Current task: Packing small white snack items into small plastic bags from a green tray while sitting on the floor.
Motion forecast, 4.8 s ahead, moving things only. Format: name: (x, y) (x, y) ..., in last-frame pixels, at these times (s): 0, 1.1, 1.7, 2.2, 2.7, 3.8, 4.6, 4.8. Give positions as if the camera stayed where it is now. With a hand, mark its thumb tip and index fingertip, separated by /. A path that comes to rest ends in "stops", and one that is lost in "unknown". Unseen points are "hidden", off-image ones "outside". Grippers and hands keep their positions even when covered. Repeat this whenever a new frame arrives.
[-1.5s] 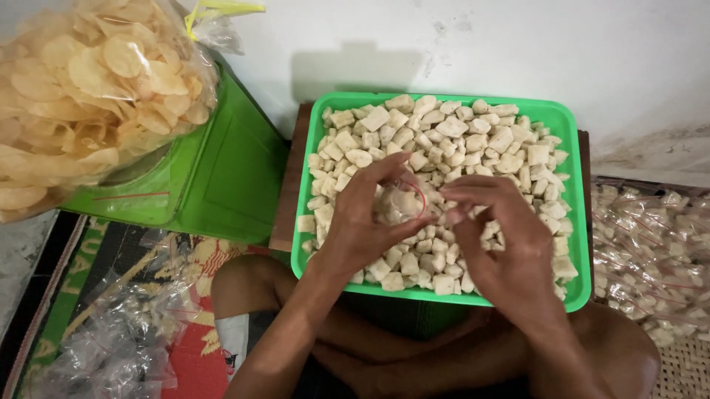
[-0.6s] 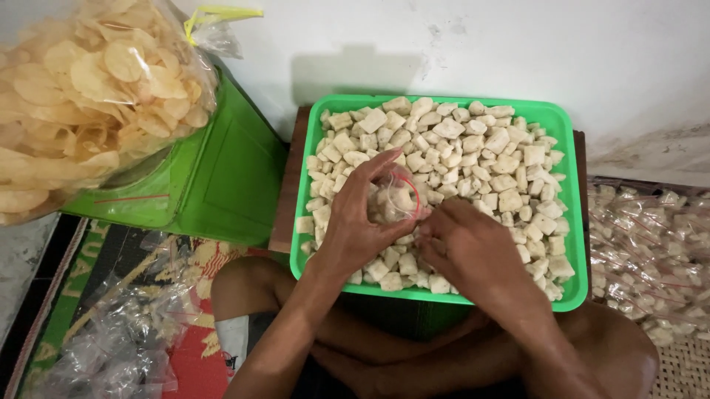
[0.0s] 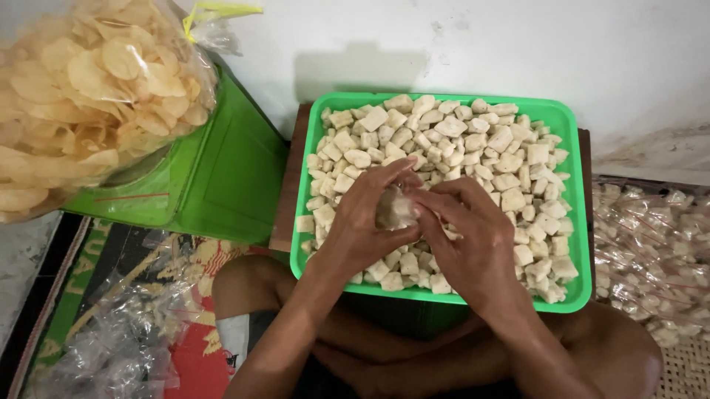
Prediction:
small clear zip bag of white snacks: (397, 208) (394, 201) (394, 201) (393, 202) (393, 208) (393, 203) (420, 209) (424, 209)
left hand: (418, 223)/(411, 161) (427, 219)/(398, 154) (424, 220)/(398, 154) (427, 221)/(398, 155) (423, 220)/(407, 159) (429, 227)/(401, 152) (414, 212)/(407, 181) (409, 204)/(405, 195)
right hand: (421, 212)/(414, 191) (442, 214)/(436, 194) (420, 249)/(422, 234) (461, 220)/(466, 206) (414, 209)/(419, 195) (402, 228)/(404, 203) (447, 209)/(442, 195) (451, 205)/(449, 195)

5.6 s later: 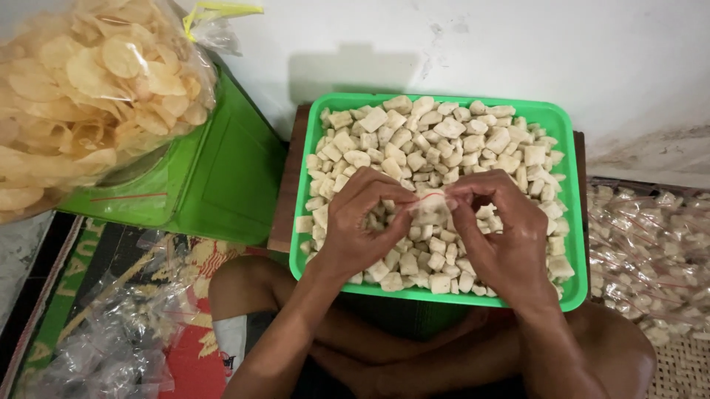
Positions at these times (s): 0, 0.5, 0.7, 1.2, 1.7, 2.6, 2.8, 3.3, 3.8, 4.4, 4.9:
small clear zip bag of white snacks: (429, 211) (427, 212) (428, 213) (423, 214) (425, 219) (439, 211) (440, 212) (446, 207) (446, 211) (346, 265) (167, 345)
left hand: (408, 212)/(411, 196) (420, 217)/(418, 196) (415, 209)/(417, 197) (413, 205)/(413, 197) (419, 209)/(418, 201) (415, 203)/(413, 194) (416, 202)/(414, 195) (400, 205)/(400, 186) (262, 297)/(251, 293) (243, 395)/outside outside
right hand: (449, 204)/(453, 190) (445, 209)/(441, 197) (446, 208)/(440, 197) (442, 210)/(439, 199) (438, 215)/(436, 203) (464, 207)/(468, 196) (465, 202)/(468, 198) (479, 191)/(481, 193) (478, 202)/(486, 202) (379, 259)/(377, 252) (189, 328)/(179, 323)

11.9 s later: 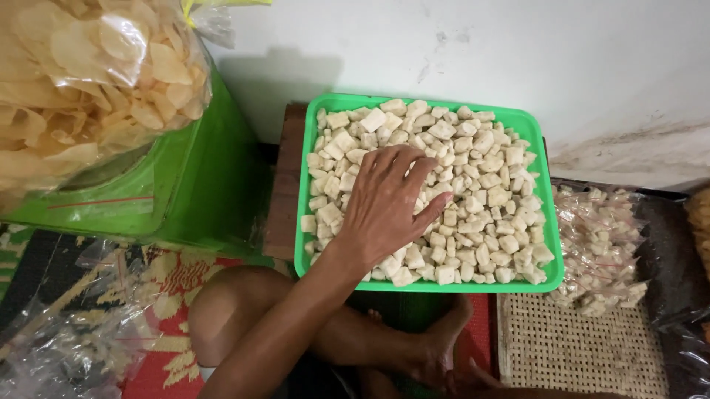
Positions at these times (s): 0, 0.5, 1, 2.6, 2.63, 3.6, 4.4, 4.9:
small clear zip bag with red seal: hidden hidden hidden hidden hidden (87, 374) (395, 223) (391, 221)
left hand: (444, 194)/(432, 164) (446, 193)/(433, 162) (426, 178)/(411, 152) unknown

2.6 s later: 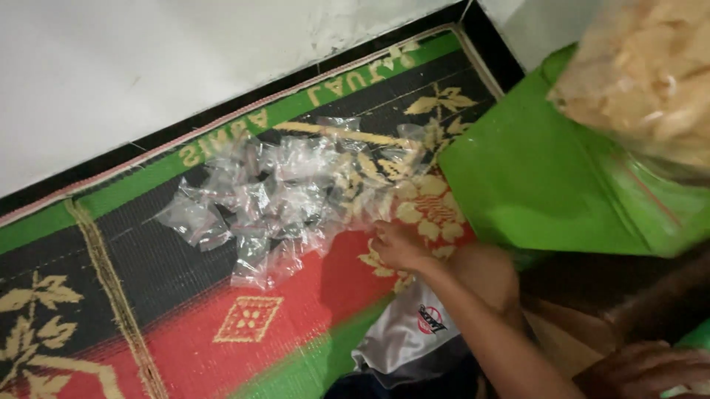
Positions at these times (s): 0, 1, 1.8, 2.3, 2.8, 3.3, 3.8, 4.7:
small clear zip bag with red seal: hidden (507, 295) outside outside outside outside outside outside
right hand: (374, 244)/(370, 236) (520, 323)/(519, 326) outside outside outside outside outside outside

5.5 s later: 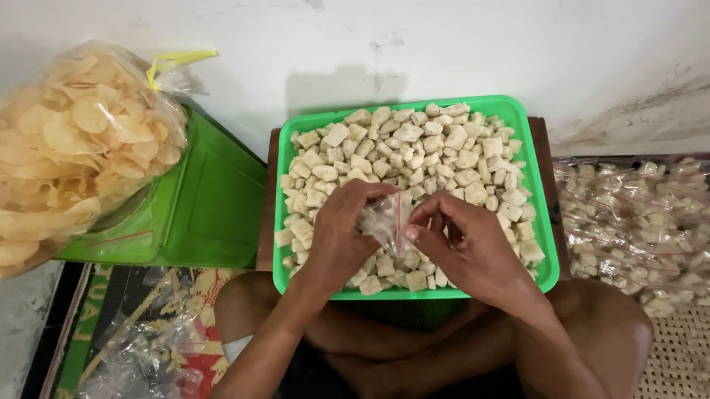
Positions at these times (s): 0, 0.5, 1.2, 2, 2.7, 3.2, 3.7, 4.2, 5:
small clear zip bag with red seal: (384, 223) (382, 224) (403, 216) (401, 203) (381, 135) (400, 131) (415, 154) (415, 168) (415, 181)
few white snack pieces: hidden hidden hidden hidden hidden (423, 168) (447, 148) (425, 162) hidden
left hand: (398, 230)/(393, 190) (389, 219)/(389, 192) (434, 240)/(411, 175) (413, 215)/(401, 169) (403, 152)/(382, 88) (423, 153)/(408, 94) (430, 169)/(430, 108) (431, 185)/(434, 120) (427, 189)/(442, 123)
right hand: (411, 234)/(414, 229) (411, 236)/(409, 229) (421, 216)/(422, 207) (443, 192)/(444, 183) (426, 158)/(433, 118) (431, 178)/(424, 165) (445, 156)/(462, 146) (420, 178)/(430, 154) (425, 182)/(417, 173)

